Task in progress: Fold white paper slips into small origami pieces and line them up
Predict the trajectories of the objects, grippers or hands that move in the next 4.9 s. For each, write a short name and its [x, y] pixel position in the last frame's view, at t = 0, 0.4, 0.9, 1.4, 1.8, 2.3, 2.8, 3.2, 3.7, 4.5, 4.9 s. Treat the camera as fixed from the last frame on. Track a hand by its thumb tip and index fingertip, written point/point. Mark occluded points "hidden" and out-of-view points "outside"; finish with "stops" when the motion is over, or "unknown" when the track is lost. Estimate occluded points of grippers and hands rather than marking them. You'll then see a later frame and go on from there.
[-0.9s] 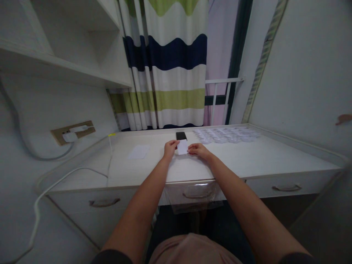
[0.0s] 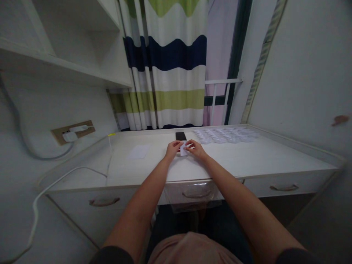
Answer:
left hand: [185, 143]/[183, 144] [186, 145]/[185, 144] [180, 145]/[180, 144] [184, 145]/[180, 140] [183, 144]/[182, 144] [180, 144]/[179, 145] [178, 142]/[177, 144] [178, 143]/[177, 143] [182, 141]/[182, 143] [189, 151]/[187, 148] [188, 152]/[187, 148]
right hand: [184, 148]/[186, 146] [184, 149]/[187, 145] [187, 147]/[188, 143] [186, 146]/[186, 144] [185, 147]/[187, 149] [184, 147]/[183, 147] [184, 150]/[179, 147] [181, 152]/[178, 147] [185, 147]/[186, 145] [189, 144]/[190, 145] [189, 143]/[190, 145]

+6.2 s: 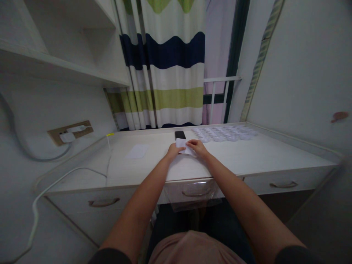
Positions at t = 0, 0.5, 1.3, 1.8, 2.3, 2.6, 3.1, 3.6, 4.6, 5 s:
white folded paper slip: [185, 147] [186, 150] [185, 151] [186, 153] [187, 153] [187, 154] [188, 153] [188, 153] [188, 149] [183, 147]
left hand: [186, 148]/[184, 145] [185, 144]/[186, 141] [183, 139]/[186, 143] [188, 147]/[188, 150] [189, 149]/[187, 152] [190, 150]/[186, 152] [189, 149]/[186, 153] [189, 146]/[188, 151] [188, 149]/[184, 144] [183, 145]/[183, 143]

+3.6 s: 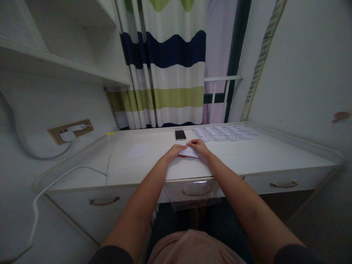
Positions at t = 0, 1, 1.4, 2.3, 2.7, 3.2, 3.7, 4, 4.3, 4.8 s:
white folded paper slip: [189, 152] [188, 149] [184, 146] stops
left hand: [190, 145]/[188, 150] [188, 148]/[185, 144] [184, 144]/[183, 143] stops

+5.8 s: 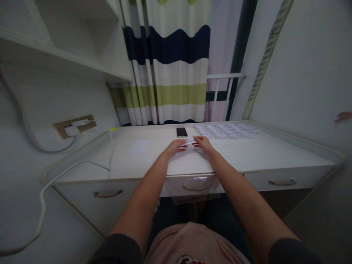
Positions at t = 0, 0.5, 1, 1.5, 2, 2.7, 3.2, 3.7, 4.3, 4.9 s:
left hand: [187, 141]/[189, 141] [187, 140]/[188, 140] [186, 138]/[187, 138] [185, 138]/[185, 139] [182, 136]/[181, 138] [185, 137]/[184, 139] [185, 138]/[184, 135] [186, 138]/[186, 135] [188, 142]/[185, 136] [187, 143]/[187, 141]

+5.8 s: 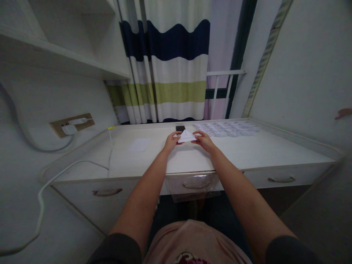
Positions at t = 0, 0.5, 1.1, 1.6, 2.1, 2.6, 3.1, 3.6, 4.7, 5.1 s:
white folded paper slip: [186, 136] [186, 137] [187, 137] [188, 138] [188, 138] [188, 140] [188, 147] stops
left hand: [182, 136]/[182, 133] [183, 139]/[183, 137] [183, 138]/[183, 136] [184, 139]/[183, 136] [184, 138]/[184, 137] [186, 141]/[185, 142] [186, 145]/[186, 146] stops
right hand: [193, 136]/[194, 134] [191, 140]/[191, 136] [191, 138]/[191, 136] [192, 140]/[191, 137] [193, 138]/[193, 137] [192, 139]/[192, 140] [191, 143]/[191, 143] [193, 141]/[194, 142] [189, 144]/[189, 145] [189, 144]/[189, 144]

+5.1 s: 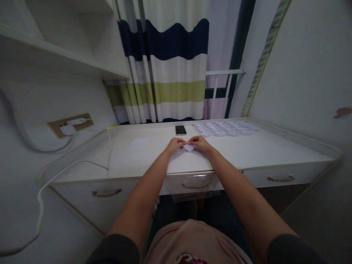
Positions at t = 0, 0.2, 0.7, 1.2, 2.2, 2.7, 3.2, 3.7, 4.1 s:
white folded paper slip: [189, 147] [190, 145] [189, 140] stops
left hand: [188, 143]/[187, 144] [187, 141]/[187, 142] [184, 138]/[184, 140] [184, 141]/[183, 142] [190, 144]/[188, 139] [190, 142]/[186, 139] [189, 142]/[185, 139] [186, 142]/[186, 137] [184, 138]/[185, 136]
right hand: [188, 143]/[188, 144] [189, 141]/[190, 142] [193, 136]/[193, 138] [193, 133]/[192, 136] [187, 140]/[188, 131] [188, 139]/[187, 131] [188, 139]/[188, 135] stops

